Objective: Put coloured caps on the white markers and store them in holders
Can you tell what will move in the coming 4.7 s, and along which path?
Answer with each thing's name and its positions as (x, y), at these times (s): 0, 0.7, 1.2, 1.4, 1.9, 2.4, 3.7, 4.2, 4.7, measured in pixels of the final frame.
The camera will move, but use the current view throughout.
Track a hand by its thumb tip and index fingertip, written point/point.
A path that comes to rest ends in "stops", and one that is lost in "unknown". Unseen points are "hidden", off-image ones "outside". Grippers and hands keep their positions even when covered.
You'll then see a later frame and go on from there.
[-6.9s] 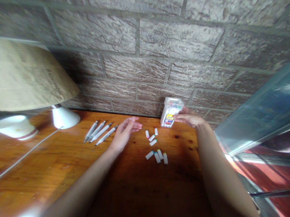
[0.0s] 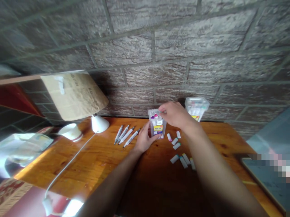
clear plastic holder with three markers: (157, 124) (159, 125) (160, 127) (160, 127) stops
left hand: (161, 135)/(155, 122) (163, 136)/(157, 124) (163, 138)/(157, 127) (164, 138)/(157, 126) (166, 139)/(160, 127) stops
right hand: (161, 114)/(157, 113) (158, 118)/(154, 117) (154, 126)/(154, 121) (155, 121)/(153, 119) (159, 117)/(155, 115) (160, 119)/(155, 115) (171, 119)/(164, 120) (167, 113)/(164, 112) (169, 119)/(164, 116)

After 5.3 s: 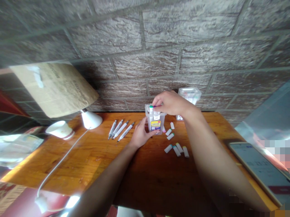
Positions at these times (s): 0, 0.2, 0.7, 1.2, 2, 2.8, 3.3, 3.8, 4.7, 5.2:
right hand: (156, 109)/(153, 108) (155, 105)/(154, 104) (159, 109)/(155, 108) (159, 113)/(154, 110) (161, 114)/(158, 114) (156, 115)/(153, 119) (151, 117)/(148, 119) (152, 113)/(147, 113) (151, 112)/(146, 113) (152, 114)/(148, 112)

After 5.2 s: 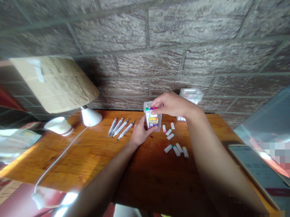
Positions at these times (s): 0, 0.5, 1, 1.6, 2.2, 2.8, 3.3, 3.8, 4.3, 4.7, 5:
clear plastic holder with three markers: (153, 118) (152, 116) (152, 112) (152, 109) stops
white dual-tip marker: (126, 131) (126, 131) (126, 131) (126, 131) (126, 131) (126, 131) (130, 128) (146, 135) (155, 136) (156, 134) (158, 135)
left hand: (157, 127)/(151, 117) (156, 126)/(150, 116) (153, 125)/(150, 117) (150, 123)/(151, 117) (151, 124)/(152, 118) (142, 120)/(143, 118) (134, 126)/(132, 129) (148, 124)/(149, 125) (153, 130)/(156, 125) (154, 130)/(157, 125) (156, 130)/(157, 125)
right hand: (154, 113)/(150, 111) (155, 110)/(152, 105) (156, 119)/(154, 102) (156, 114)/(157, 98) (158, 116)/(161, 91) (174, 122)/(183, 132) (184, 121)/(184, 128) (176, 126)/(177, 133) (174, 128)/(178, 135) (177, 125)/(177, 128) (171, 129)/(174, 134)

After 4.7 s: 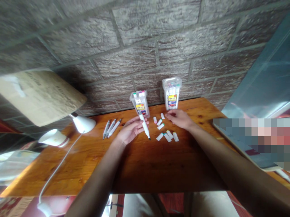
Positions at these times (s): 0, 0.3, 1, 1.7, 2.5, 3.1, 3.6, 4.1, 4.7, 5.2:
white dual-tip marker: (145, 125) (145, 125) (143, 125) (148, 130) (151, 128) (151, 126) (153, 128) (171, 103) (173, 102) (171, 105)
white marker cap with green end: (160, 127) (160, 127) (160, 127) (152, 117) (152, 117) (151, 117) (148, 123) (150, 120) (152, 123) (155, 126)
left hand: (143, 122)/(145, 117) (144, 121)/(145, 118) (143, 120)/(141, 116) (148, 126)/(149, 121) (150, 127)/(151, 120) (149, 123)/(150, 118) (150, 121)/(153, 120) (150, 121)/(152, 117) (153, 125)/(154, 121) (158, 131)/(157, 125)
right hand: (166, 114)/(167, 117) (159, 119)/(164, 123) (159, 128)/(158, 126) (151, 123)/(149, 121) (151, 122)/(149, 121) (152, 119)/(153, 119) (149, 128)/(155, 126) (169, 104)/(162, 101) (174, 94)/(168, 103) (163, 106)/(164, 112)

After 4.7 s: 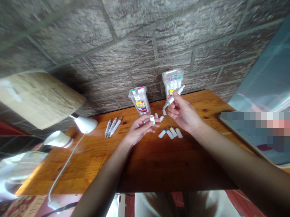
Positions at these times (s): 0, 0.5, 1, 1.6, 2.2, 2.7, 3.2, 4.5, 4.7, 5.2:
white dual-tip marker: (174, 97) (171, 101) (169, 103) (167, 110) (165, 111) (169, 107) (166, 114) (172, 104) stops
left hand: (153, 123)/(155, 118) (160, 128)/(159, 123) (155, 124)/(155, 120) (154, 123)/(154, 120) (155, 123)/(155, 120) (154, 122)/(154, 119) stops
right hand: (174, 88)/(168, 98) (163, 102)/(165, 108) (160, 111)/(163, 117) (159, 117)/(158, 119) (160, 116)/(159, 118) (162, 114)/(160, 115) (159, 119)/(157, 118) (165, 109)/(163, 111) stops

